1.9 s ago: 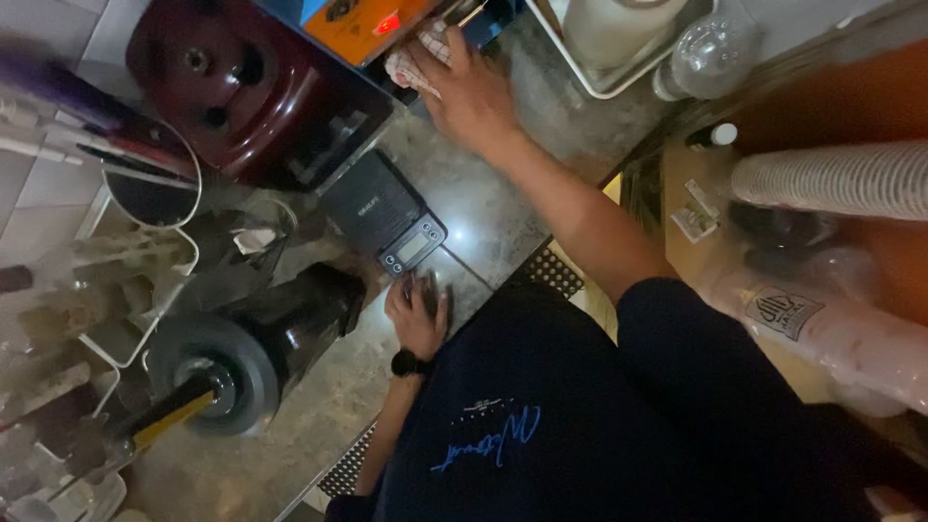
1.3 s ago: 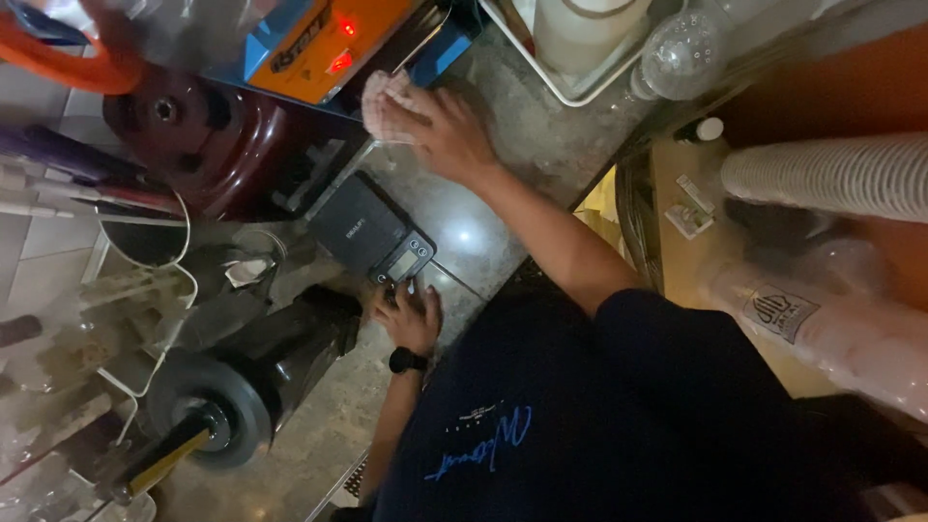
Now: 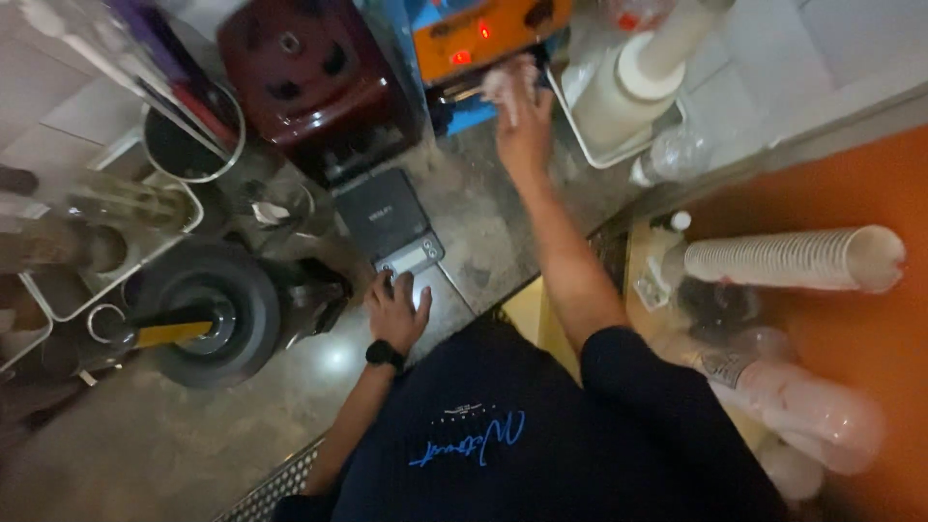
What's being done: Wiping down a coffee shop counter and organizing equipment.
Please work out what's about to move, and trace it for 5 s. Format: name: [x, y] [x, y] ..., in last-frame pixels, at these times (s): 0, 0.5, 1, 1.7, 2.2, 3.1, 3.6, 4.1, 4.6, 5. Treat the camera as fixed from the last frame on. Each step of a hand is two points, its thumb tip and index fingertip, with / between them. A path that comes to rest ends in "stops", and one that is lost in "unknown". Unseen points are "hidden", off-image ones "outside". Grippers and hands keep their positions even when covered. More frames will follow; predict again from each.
red and white checked cloth: [509, 83] [466, 61] [416, 126] [508, 108] [521, 148] [191, 156] stops
black blender jar with lid and yellow tamper: [225, 310] [225, 310] [225, 310] [225, 310] [225, 310] [205, 327] [128, 331] outside outside outside
left hand: [426, 290]/[408, 274] [423, 282]/[400, 268] [415, 283]/[390, 270] [432, 286]/[413, 270] [441, 272]/[421, 259] [318, 361]/[302, 370] [237, 355]/[190, 321] [47, 219]/outside outside outside
right hand: [507, 111]/[515, 67] [460, 94]/[478, 45] [420, 130]/[424, 143] [502, 131]/[508, 95] [517, 172]/[526, 141] [314, 285]/[318, 283] [253, 275]/[283, 281] [8, 55]/[96, 107] outside outside

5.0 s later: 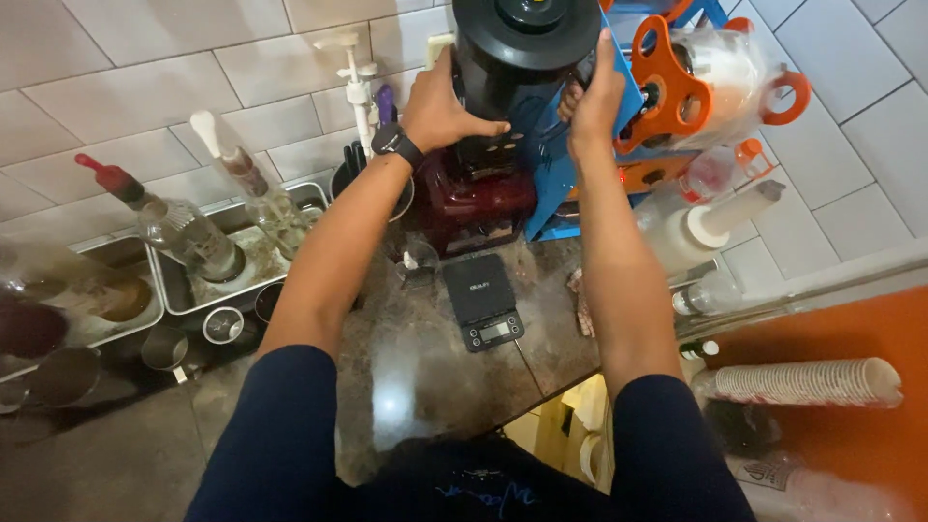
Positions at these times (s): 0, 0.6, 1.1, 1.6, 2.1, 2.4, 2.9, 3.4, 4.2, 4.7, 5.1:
red and white checked cloth: [581, 302] [581, 302] [593, 303] [601, 303] [571, 365] [566, 370] [542, 385] [546, 393] [614, 503] [585, 407] [577, 405]
black blender jar with lid and yellow tamper: [515, 61] [517, 77] [499, 115] hidden hidden hidden hidden hidden hidden hidden hidden
left hand: [504, 126]/[469, 45] [508, 125]/[469, 52] [494, 152]/[446, 86] [472, 413]/[475, 382] [473, 420]/[472, 395] [476, 424]/[476, 399] [479, 416]/[479, 391] [472, 414]/[472, 389] [617, 510]/[603, 517] [581, 452]/[575, 424] [595, 440]/[595, 400]
right hand: [614, 41]/[585, 96] [619, 47]/[587, 94] [576, 179]/[572, 157] [574, 321]/[591, 298] [544, 385]/[558, 360] [540, 388]/[554, 364] [516, 409]/[533, 381] [538, 419]/[539, 392] [635, 505]/[631, 490] outside outside

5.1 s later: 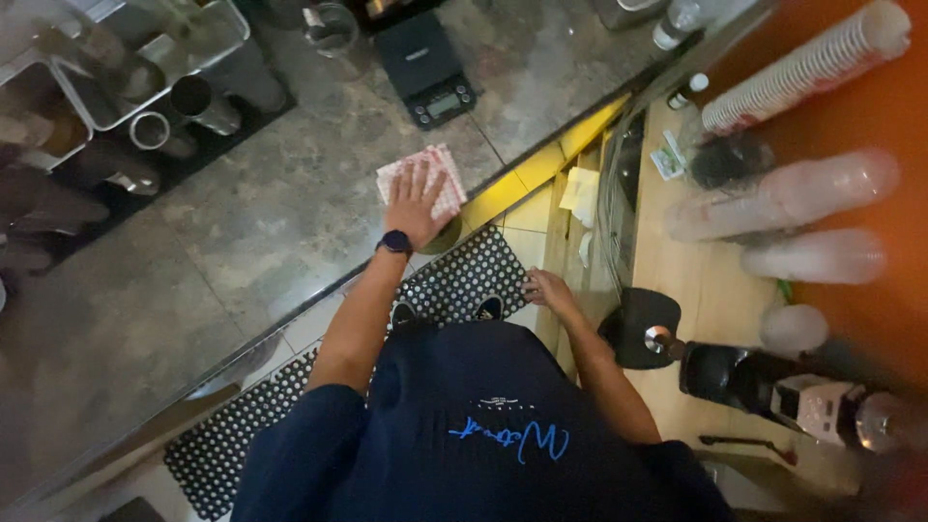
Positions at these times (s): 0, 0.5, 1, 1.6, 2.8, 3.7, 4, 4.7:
red and white checked cloth: [422, 183] [273, 230] [276, 192] [239, 204] [170, 280] [111, 293] [234, 260] [192, 257]
left hand: [453, 211]/[444, 170] [313, 244]/[294, 219] [323, 207]/[292, 166] [290, 212]/[254, 178] [216, 266]/[161, 260] [157, 272]/[104, 274] [284, 262]/[245, 233] [226, 242]/[179, 237]
right hand: [531, 265]/[527, 273] [397, 207]/[407, 183] [371, 193]/[374, 162] [370, 199]/[377, 165] [374, 192]/[380, 159] [364, 196]/[370, 164] [370, 193]/[369, 159] [345, 187]/[362, 154]

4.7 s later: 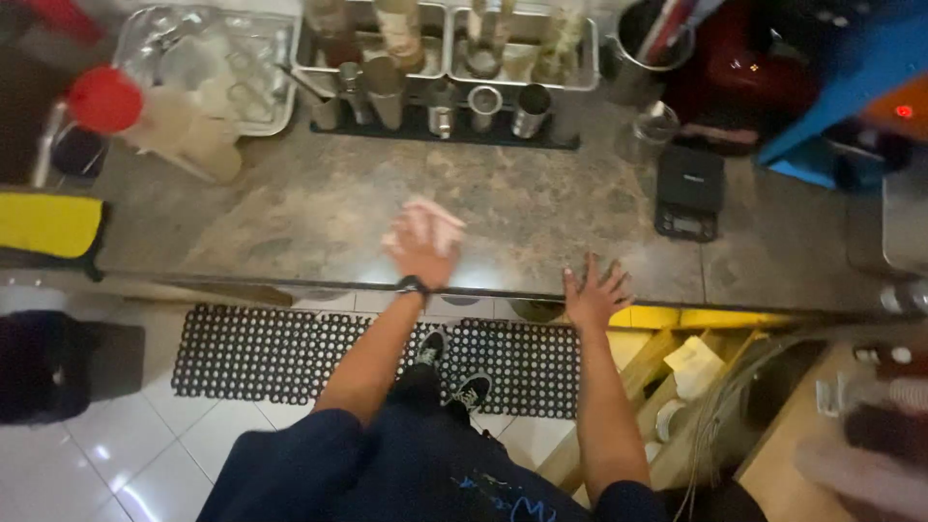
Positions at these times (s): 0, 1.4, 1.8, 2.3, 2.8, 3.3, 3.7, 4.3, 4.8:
red and white checked cloth: [425, 232] [405, 184] [344, 166] [370, 209] [199, 151] [184, 151] stops
plastic pitcher with red funnel: [162, 125] [107, 63] [161, 80] [264, 96] [238, 84] stops
translucent plastic measuring jug: [193, 67] [193, 67] [193, 67] [193, 67] [193, 67] [159, 11] outside outside outside
small glass cup with handle: hidden [210, 57] [210, 57] [210, 57] [210, 57] [160, 32] [133, 23] outside outside
left hand: [453, 239]/[424, 210] [153, 113]/[82, 75] [185, 118]/[156, 80] [191, 120]/[167, 61] [56, 3]/outside outside outside outside outside
right hand: [564, 269]/[592, 254] [372, 183]/[403, 165] [302, 175]/[333, 152] [333, 193]/[374, 184] [153, 144]/[200, 133] outside outside outside outside

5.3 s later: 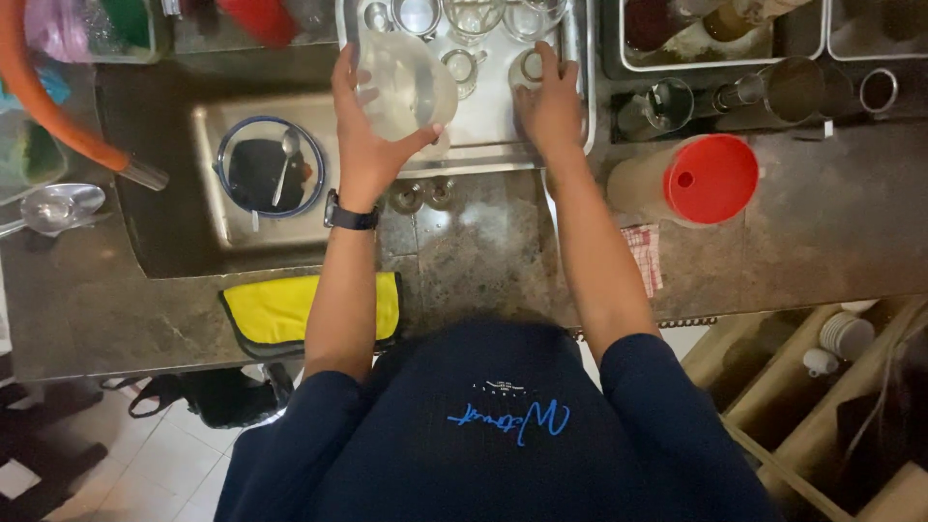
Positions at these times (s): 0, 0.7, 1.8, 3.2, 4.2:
translucent plastic measuring jug: [403, 87] [389, 93] [393, 97] outside outside
small glass cup with handle: [531, 68] [458, 123] [458, 115] stops
clear drinking glass: [534, 16] [534, 16] [539, 84] [518, 110] [518, 110]
clear glass cup: [473, 15] [473, 15] [473, 15] [533, 39] [532, 42]
left hand: [436, 130]/[353, 49] [422, 133]/[331, 58] [423, 134]/[332, 54] [471, 30]/outside [505, 28]/outside
right hand: [522, 92]/[540, 44] [450, 147]/[462, 100] [529, 101]/[573, 59] [513, 57]/outside [523, 52]/[576, 4]

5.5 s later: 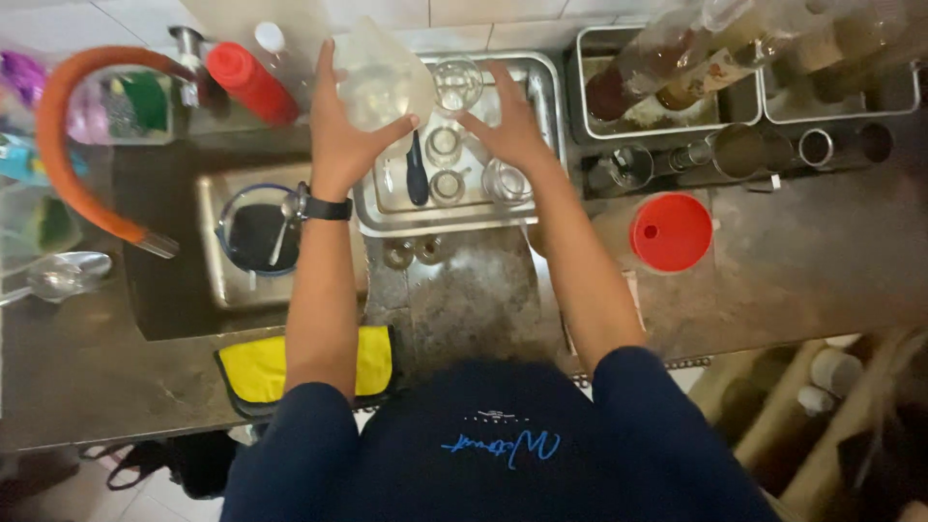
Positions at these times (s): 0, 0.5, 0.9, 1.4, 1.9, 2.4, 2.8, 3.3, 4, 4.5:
red and white checked cloth: [629, 304] [629, 304] [629, 304] [629, 304] [629, 304] [659, 341] [562, 329] [545, 305] [661, 306] [645, 321]
translucent plastic measuring jug: [383, 83] [403, 111] [402, 124] [521, 153] [556, 169] [583, 194] [583, 194] hidden hidden hidden
clear drinking glass: [506, 178] [518, 142] [514, 79] [530, 88] [530, 88] [530, 88] hidden hidden hidden hidden
left hand: [410, 123]/[332, 45] [426, 160]/[353, 83] [422, 167]/[349, 96] [555, 184]/[497, 107] [568, 202]/[537, 141] [475, 269]/[455, 239] [504, 345]/[491, 331] [493, 334]/[481, 310] [500, 320]/[488, 297] [505, 312]/[493, 286]
right hand: [459, 118]/[487, 65] [512, 168]/[540, 94] [506, 101]/[540, 35] [537, 220]/[550, 178] [550, 211]/[565, 180] [606, 323]/[649, 301] [522, 350]/[520, 317] [513, 302]/[507, 294] [630, 300]/[644, 277] [579, 321]/[584, 309]

